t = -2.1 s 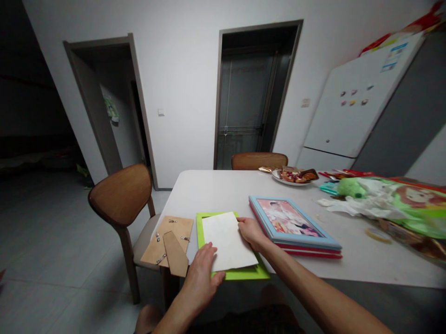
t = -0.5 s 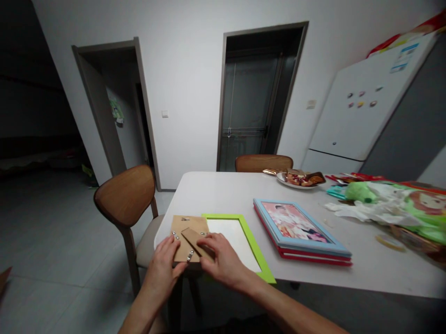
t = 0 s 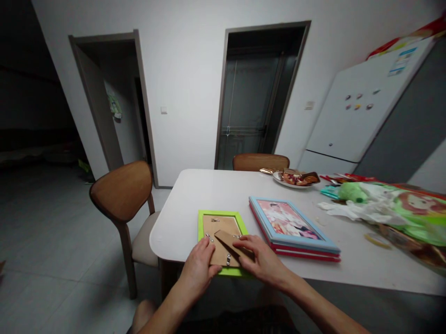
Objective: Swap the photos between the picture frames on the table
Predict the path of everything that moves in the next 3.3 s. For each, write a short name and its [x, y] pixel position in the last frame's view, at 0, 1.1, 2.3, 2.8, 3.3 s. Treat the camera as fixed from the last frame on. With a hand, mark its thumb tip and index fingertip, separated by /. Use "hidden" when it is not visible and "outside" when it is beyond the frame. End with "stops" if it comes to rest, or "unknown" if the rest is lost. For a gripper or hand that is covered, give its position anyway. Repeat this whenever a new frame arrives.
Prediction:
left hand: [218, 266]/[218, 249] [218, 276]/[220, 260] [213, 277]/[217, 253] [213, 280]/[216, 251] [212, 290]/[214, 259]
right hand: [244, 258]/[233, 246] [237, 238]/[236, 237] [213, 243]/[208, 242] [210, 234]/[209, 235] [214, 217]/[215, 219]

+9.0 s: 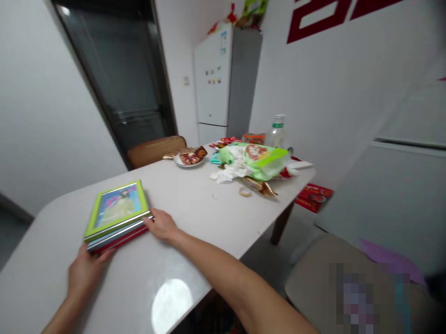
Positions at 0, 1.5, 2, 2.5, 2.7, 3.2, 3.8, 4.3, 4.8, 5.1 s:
lime green picture frame: [118, 207] [42, 237] [103, 215] [95, 224] [74, 254] [104, 332] [130, 297] [126, 299] [123, 296] [122, 296]
brown backing board with stand: hidden hidden hidden hidden hidden [107, 326] [111, 304] stops
photo of a woman in a pale dress, white on the back: [118, 206] [48, 229] [102, 214] [96, 223] [77, 248] hidden hidden hidden hidden hidden
stack of light blue and red picture frames: [121, 232] [109, 220] stops
left hand: [111, 247]/[101, 240] [11, 222]/[61, 246] [117, 241]/[123, 242] unknown
right hand: [141, 219]/[146, 215] [78, 204]/[86, 237] [122, 236]/[118, 216] [115, 244]/[111, 238] [103, 277]/[93, 263] [135, 282]/[130, 268] [158, 268]/[152, 251] [154, 260]/[153, 254] [145, 265]/[147, 260] [127, 325]/[123, 326]

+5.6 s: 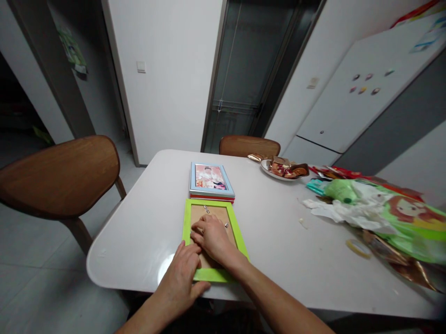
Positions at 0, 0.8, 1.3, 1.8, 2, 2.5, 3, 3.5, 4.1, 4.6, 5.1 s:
lime green picture frame: [215, 238] [213, 239] [216, 240] [216, 242] [216, 242] [217, 238] [233, 240] stops
brown backing board with stand: [214, 236] [214, 236] [215, 238] [216, 235] [202, 228] [155, 234] stops
photo of a woman in a pale dress, white on the back: hidden hidden hidden hidden hidden [215, 236] [229, 238] [202, 223] [197, 235] [196, 232] [209, 217]
left hand: [205, 284]/[204, 271] [202, 284]/[205, 270] [202, 285]/[205, 270] [198, 249]/[193, 229] [193, 229]/[190, 220] [145, 231]/[142, 220] [207, 252]/[205, 225] [199, 240]/[201, 214] [180, 247]/[179, 231] [194, 264]/[206, 240] [202, 230]/[206, 222]
right hand: [194, 233]/[193, 232] [207, 210]/[206, 211] [209, 229]/[210, 222] [217, 237]/[215, 226] [207, 234]/[205, 220] [237, 229]/[237, 215] [251, 228]/[253, 209] [250, 227]/[254, 212] [252, 228]/[253, 217] [214, 231]/[213, 211] [224, 217]/[219, 215]

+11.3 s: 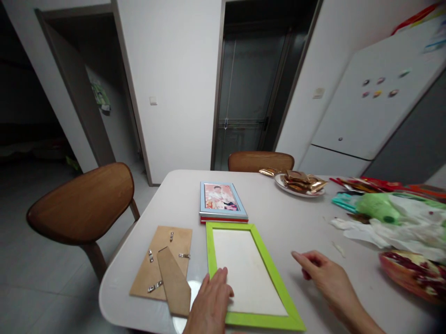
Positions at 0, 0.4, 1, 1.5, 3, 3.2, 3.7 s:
brown backing board with stand: [164, 262] [167, 262] [166, 272] [239, 270] [238, 266] stops
left hand: outside/[235, 302] [155, 294]/[153, 264] [157, 301]/[154, 274] [229, 313]/[215, 265] [227, 325]/[228, 308] stops
right hand: [293, 252]/[300, 262] outside/[188, 313] [177, 300]/[172, 267] [281, 301]/[261, 272] [262, 271]/[253, 260] [260, 266]/[252, 261] [245, 268]/[236, 262]

